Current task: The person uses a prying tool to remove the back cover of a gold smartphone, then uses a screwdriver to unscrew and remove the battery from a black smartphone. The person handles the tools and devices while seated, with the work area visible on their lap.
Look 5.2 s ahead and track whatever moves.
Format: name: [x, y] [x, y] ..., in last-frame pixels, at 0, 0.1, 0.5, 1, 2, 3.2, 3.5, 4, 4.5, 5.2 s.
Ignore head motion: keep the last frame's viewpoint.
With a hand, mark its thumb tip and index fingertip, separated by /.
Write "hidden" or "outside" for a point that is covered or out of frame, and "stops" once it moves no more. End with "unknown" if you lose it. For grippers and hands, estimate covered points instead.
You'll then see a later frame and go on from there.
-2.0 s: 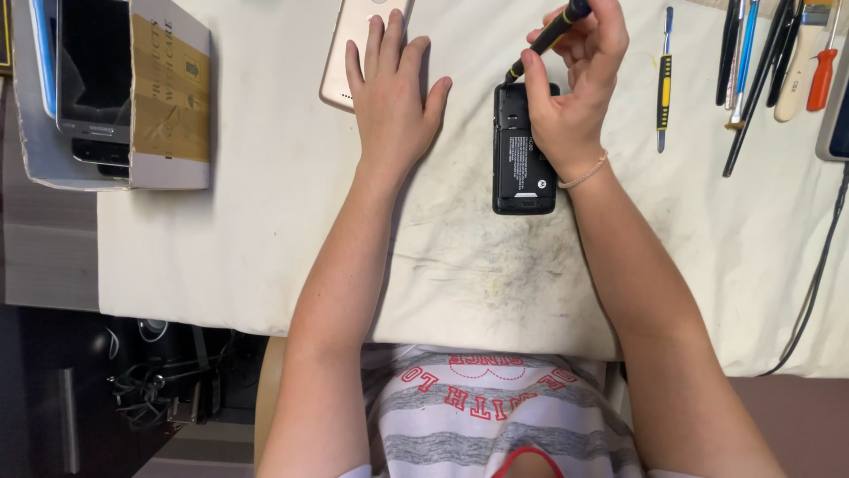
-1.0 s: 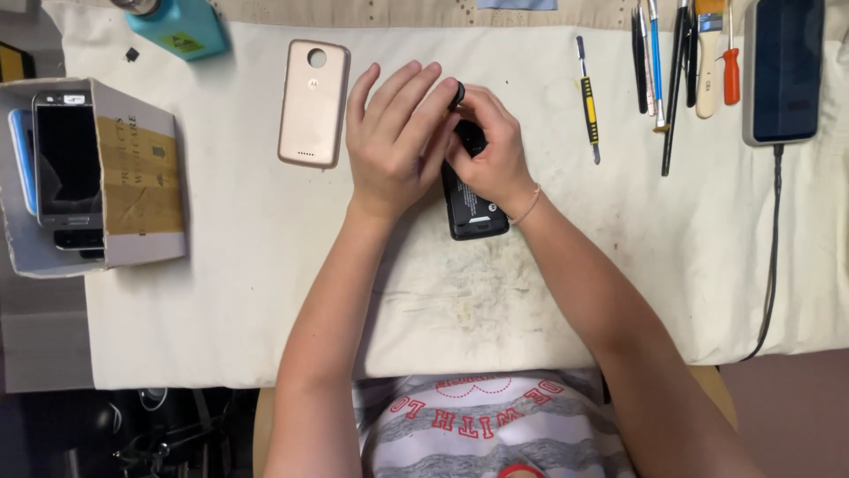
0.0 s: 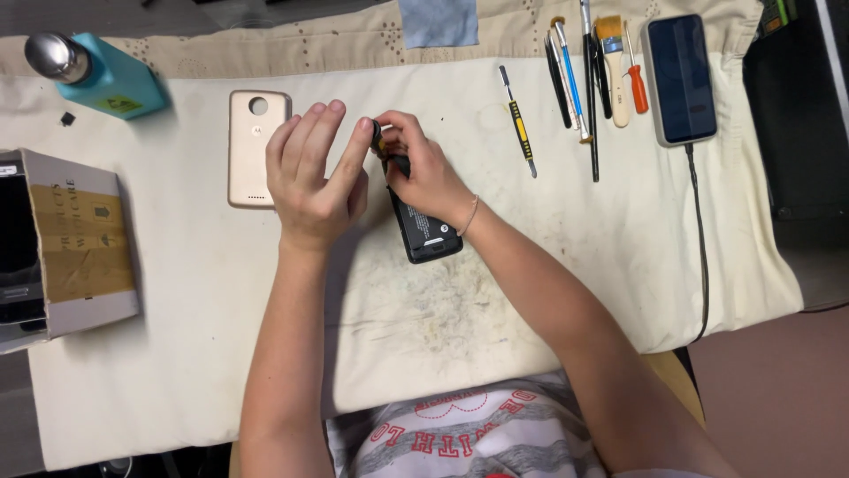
black smartphone with exposed battery: [423, 208] [423, 208] [423, 208] [423, 208] [423, 208] [423, 201] [424, 206] [425, 198] [449, 200] [469, 180]
black and yellow screwdriver: [379, 143] [377, 144] [379, 142] [457, 118] [421, 134] [518, 202] stops
left hand: [342, 154]/[375, 121] [336, 156]/[369, 122] [338, 157]/[367, 123] [429, 218]/[378, 144] [401, 189]/[380, 161] [427, 211]/[390, 154] [393, 168]/[374, 136] [351, 155]/[340, 142] [342, 149]/[338, 137] [393, 171]/[388, 170]
right hand: [388, 162]/[376, 120] [367, 169]/[375, 119] [379, 164]/[372, 101] [417, 121]/[411, 124] [394, 134]/[392, 154] [414, 262]/[454, 191] [418, 253]/[446, 188] [442, 236]/[455, 185] [463, 214]/[463, 190] [483, 204]/[502, 173]

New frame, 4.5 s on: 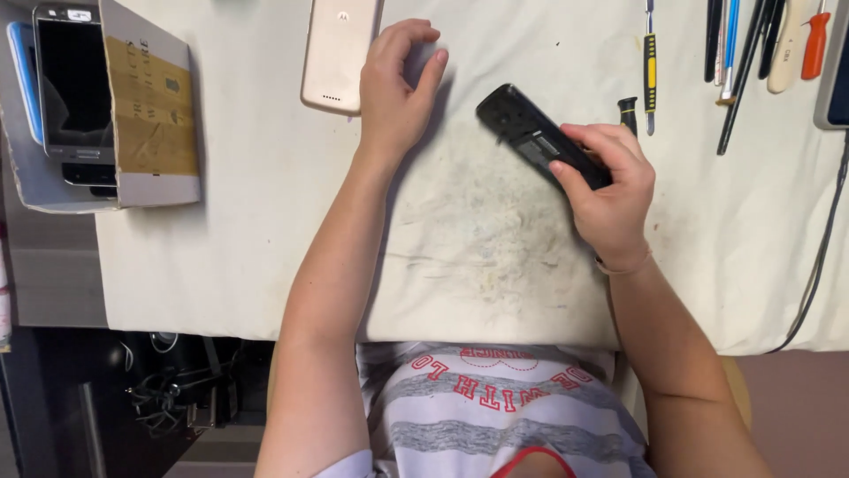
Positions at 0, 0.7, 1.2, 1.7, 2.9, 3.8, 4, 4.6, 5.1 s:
black smartphone with exposed battery: [544, 139] [570, 120] [525, 132] stops
black and yellow screwdriver: [629, 119] [629, 119] [629, 119] [629, 119] [562, 81] [551, 72] [552, 72] [538, 92] [533, 87]
left hand: [439, 54]/[437, 39] [484, 94]/[479, 92] [499, 43]/[496, 45] unknown
right hand: [557, 158]/[567, 129] [581, 151]/[617, 118] [530, 190]/[561, 135] [645, 141]/[654, 136] [537, 80]/[559, 77] [515, 78]/[532, 77] [514, 81]/[530, 78] [515, 91]/[516, 89] [518, 100]/[520, 91]

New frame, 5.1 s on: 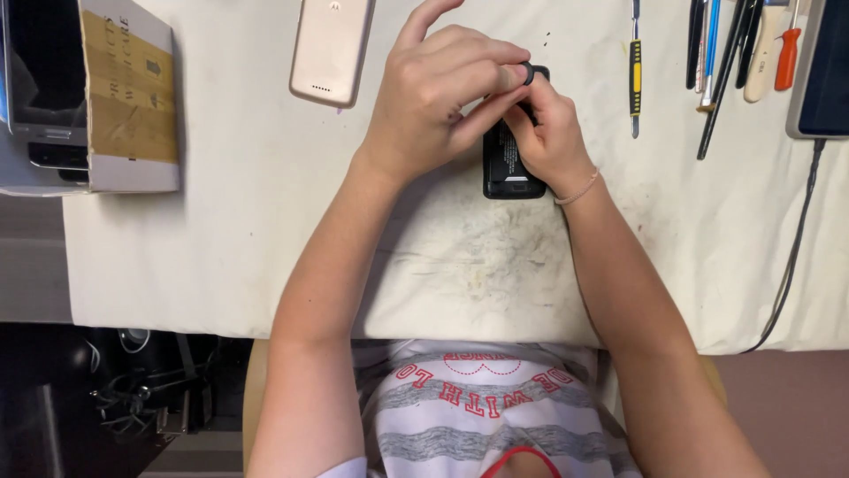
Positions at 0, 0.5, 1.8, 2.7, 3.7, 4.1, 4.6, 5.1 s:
left hand: [523, 76]/[508, 88] [524, 70]/[508, 81] [513, 110]/[507, 86] [451, 56]/[442, 34] [439, 58]/[440, 37] stops
right hand: [507, 97]/[508, 88] [504, 95]/[513, 64] [510, 88]/[536, 76] [519, 77]/[537, 30] [507, 86]/[543, 53] [507, 85]/[536, 57] [516, 87]/[550, 36] [500, 86]/[547, 50]

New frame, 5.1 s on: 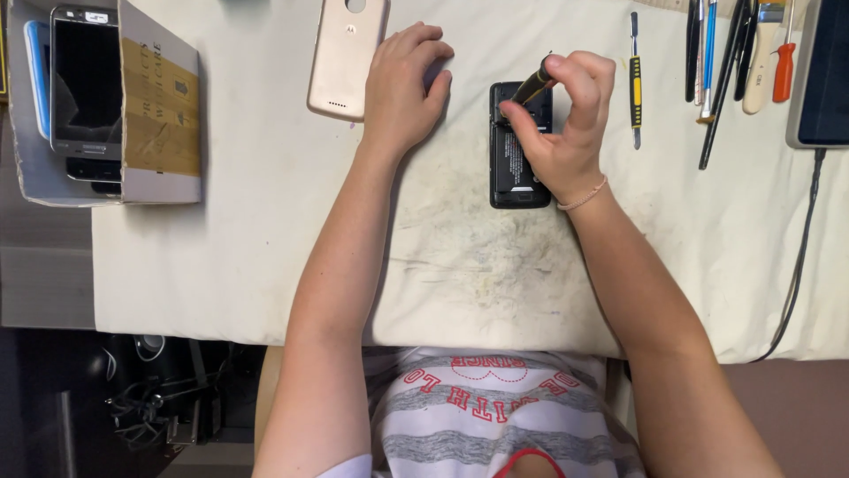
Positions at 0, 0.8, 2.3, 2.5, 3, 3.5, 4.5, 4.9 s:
black and yellow screwdriver: [528, 90] [527, 95] [510, 102] [520, 96] [520, 91] [541, 81] [592, 175] [621, 192]
left hand: [443, 73]/[450, 56] [444, 74]/[449, 60] [525, 126]/[501, 98] [505, 118]/[533, 77] [498, 164]/[484, 62] [504, 190]/[478, 66] [498, 185]/[476, 64] [496, 185]/[475, 64]
right hand: [507, 98]/[552, 64] [517, 100]/[551, 75] [517, 107]/[519, 83] [544, 97]/[536, 70] [513, 102]/[533, 66] [530, 91]/[569, 54] [577, 144]/[599, 114] [728, 91]/[730, 103]

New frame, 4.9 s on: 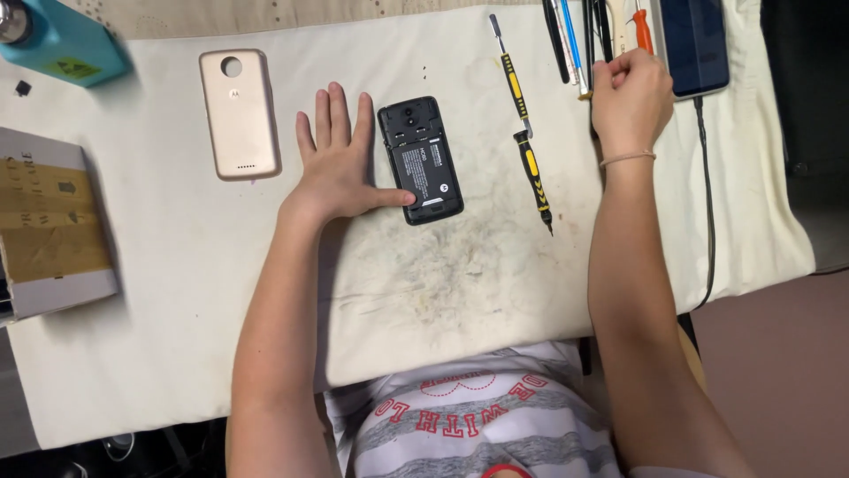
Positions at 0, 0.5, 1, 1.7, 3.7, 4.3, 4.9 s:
black smartphone with exposed battery: [421, 161] [421, 161] [421, 161] [413, 166] [463, 90] [436, 106] [415, 152]
black tweezers: [605, 27] [605, 27] [615, 33] [600, 43] [562, 83] stops
left hand: [415, 201]/[363, 93] [415, 200]/[366, 93] [417, 195]/[384, 96] [410, 166]/[376, 113] [345, 103]/[339, 87] [390, 122]/[371, 86] [392, 149]/[383, 118]
right hand: [607, 62]/[612, 73] [612, 61]/[612, 61] [631, 53]/[628, 51] [606, 44]/[622, 42] [472, 121]/[489, 85] [453, 136]/[456, 103] [523, 180]/[550, 178]

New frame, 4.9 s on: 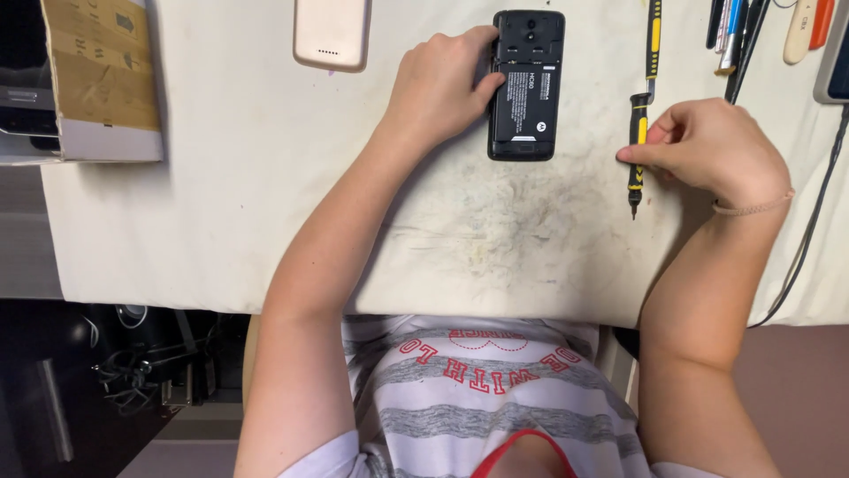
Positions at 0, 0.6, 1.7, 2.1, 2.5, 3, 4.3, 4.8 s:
black and yellow screwdriver: [638, 153] [664, 79] [564, 20] [543, 31] [541, 18] [545, 22] [550, 35] [568, 14]
left hand: [494, 77]/[495, 36] [508, 118]/[502, 14] [511, 125]/[502, 20] [512, 31]/outside [537, 23]/[553, 12] [536, 21]/[554, 20] [548, 49]/outside outside
right hand: [624, 152]/[655, 157] [658, 85]/[677, 85] [533, 34]/[568, 18] [516, 51]/[526, 39] [524, 49]/[514, 49] [511, 49]/[523, 32] [522, 45]/outside [569, 15]/outside

